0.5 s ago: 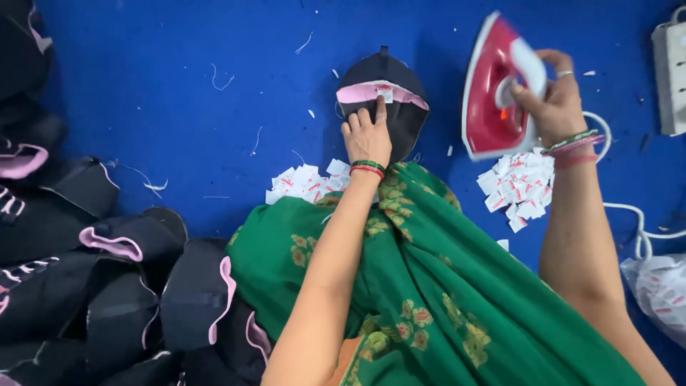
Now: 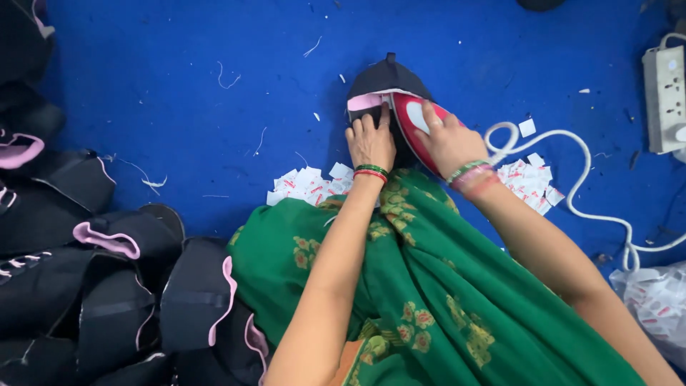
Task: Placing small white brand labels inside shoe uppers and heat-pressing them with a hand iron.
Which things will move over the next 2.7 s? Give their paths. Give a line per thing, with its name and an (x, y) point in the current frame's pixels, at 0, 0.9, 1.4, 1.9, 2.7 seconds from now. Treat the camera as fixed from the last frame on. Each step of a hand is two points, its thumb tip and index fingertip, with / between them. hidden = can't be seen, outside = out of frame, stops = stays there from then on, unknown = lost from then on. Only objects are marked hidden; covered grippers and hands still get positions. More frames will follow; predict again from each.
red and white hand iron: (426, 131) (436, 136) (413, 116) (421, 121) (424, 114)
left hand: (383, 131)/(384, 103) (381, 136)/(386, 110) (380, 139)/(384, 125) (380, 140)/(381, 136) (378, 140)/(381, 131)
right hand: (416, 135)/(425, 104) (424, 128)/(435, 99) (404, 109)/(411, 83) (412, 120)/(417, 92) (413, 103)/(422, 76)

